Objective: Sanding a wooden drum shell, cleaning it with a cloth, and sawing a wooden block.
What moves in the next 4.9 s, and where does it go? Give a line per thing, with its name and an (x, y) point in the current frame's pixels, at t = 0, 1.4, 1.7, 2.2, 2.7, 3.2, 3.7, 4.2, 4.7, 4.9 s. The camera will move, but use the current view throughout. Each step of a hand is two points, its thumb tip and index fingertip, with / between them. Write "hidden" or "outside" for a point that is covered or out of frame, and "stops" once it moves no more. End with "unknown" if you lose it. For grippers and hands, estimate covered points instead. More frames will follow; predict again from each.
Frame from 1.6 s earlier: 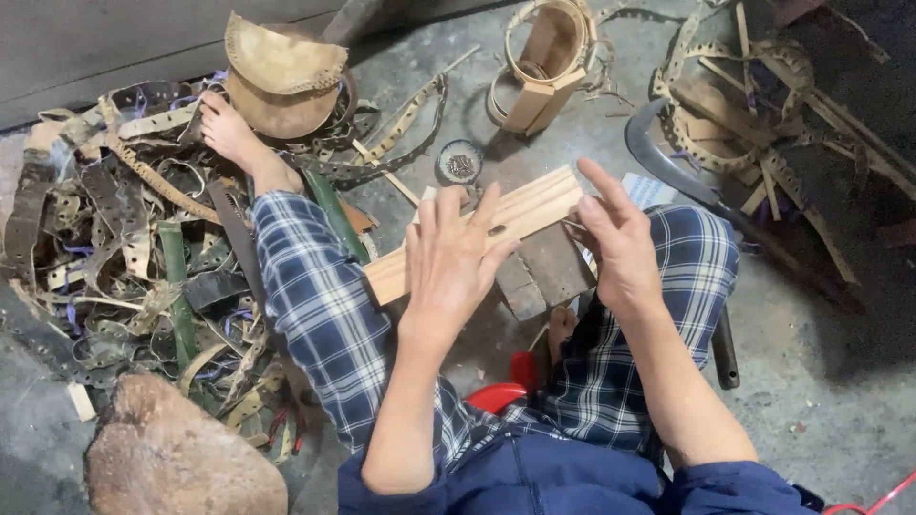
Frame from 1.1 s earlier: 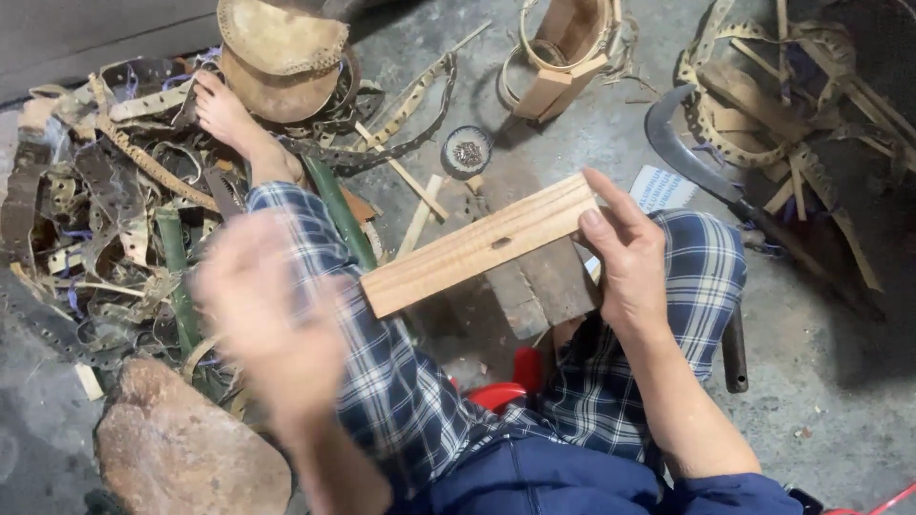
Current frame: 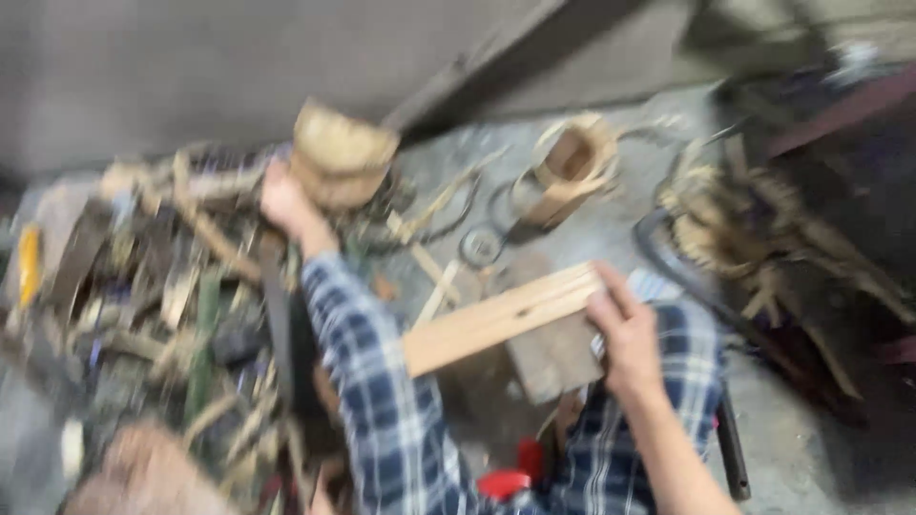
hand saw with wooden handle: (281, 336) (403, 81) (379, 98) (427, 64) (586, 139) (780, 205) (798, 244) (712, 272) (711, 312) (688, 310)
left hand: (327, 381)/(310, 368) (524, 319)/(480, 320) (521, 305)/(501, 303) (580, 322)/(559, 312) (630, 361)/(620, 356) (526, 366)/(527, 340) (542, 318)/(550, 283) (538, 317)/(551, 286) (554, 309)/(553, 290) (553, 311)/(550, 283)
right hand: (590, 297)/(600, 266) (590, 342)/(579, 290) (582, 373)/(576, 296) (557, 383)/(571, 327) (627, 357)/(618, 307) (857, 423)/(798, 373) (881, 479)/(854, 460) (803, 475)/(794, 455) (795, 509)/(787, 492) (779, 509)/(772, 495)

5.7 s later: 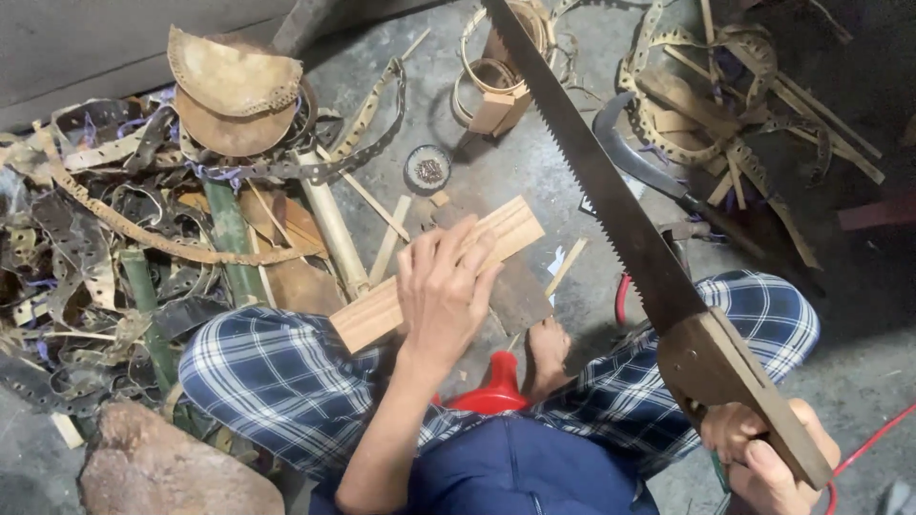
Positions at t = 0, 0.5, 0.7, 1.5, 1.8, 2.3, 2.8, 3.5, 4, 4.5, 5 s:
light wooden slat: (437, 275) (438, 274) (439, 275) (433, 138) (432, 105) (457, 106) (460, 103) (464, 108) (464, 121) (463, 125) (436, 106)
hand saw with wooden handle: (623, 222) (549, 262) (519, 269) (669, 194) (736, 158) (673, 152) (640, 141) (614, 144) (610, 148) (609, 147) (616, 146)
left hand: (496, 261)/(490, 233) (500, 253)/(488, 248) (470, 276)/(471, 236) (436, 165)/(416, 95) (458, 106)/(426, 66) (476, 111)/(446, 85) (475, 118)/(461, 80) (467, 109)/(471, 95) (468, 91)/(469, 83) (473, 96)/(470, 87) (459, 74)/(454, 63)
right hand: (752, 442)/(744, 431) (653, 460)/(658, 444) (622, 468)/(634, 462) (724, 419)/(727, 427) (753, 362)/(742, 399) (724, 360)/(726, 363) (707, 352)/(709, 351) (688, 344)/(692, 341) (683, 344)/(691, 337) (681, 343)/(688, 334) (692, 349)/(699, 337)

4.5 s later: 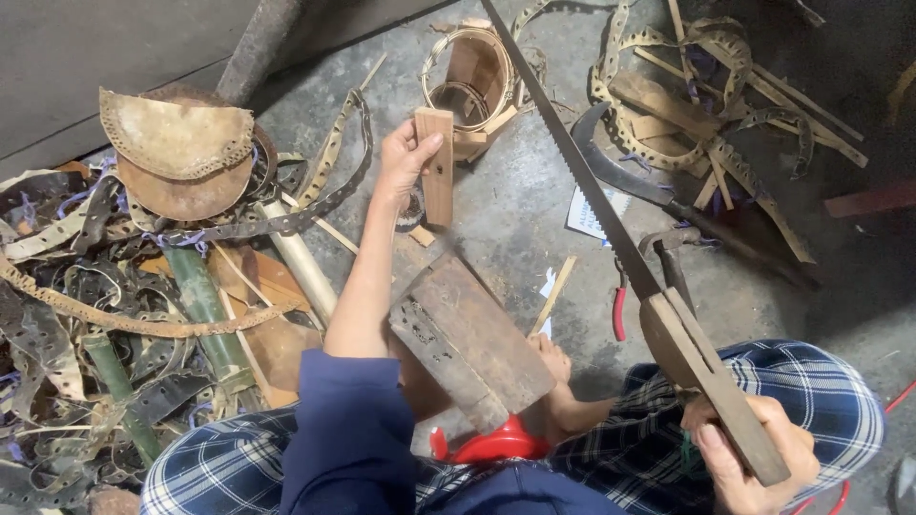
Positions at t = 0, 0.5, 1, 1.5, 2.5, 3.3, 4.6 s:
light wooden slat: (435, 166) (404, 158) (396, 361) (423, 363) (428, 354) (432, 375) (433, 377)
hand saw with wooden handle: (597, 197) (605, 196) (643, 220) (597, 298) (522, 356) (527, 344) (545, 363)
left hand: (442, 136)/(438, 125) (425, 123)/(418, 109) (455, 332)/(443, 299) (465, 335)/(471, 308) (458, 337)/(450, 304) (487, 356)/(455, 308) (455, 316)/(456, 319)
right hand: (700, 418)/(706, 402) (713, 424)/(717, 404) (737, 429)/(741, 414) outside/(711, 491) outside/(641, 503) (641, 510)/(650, 486) outside

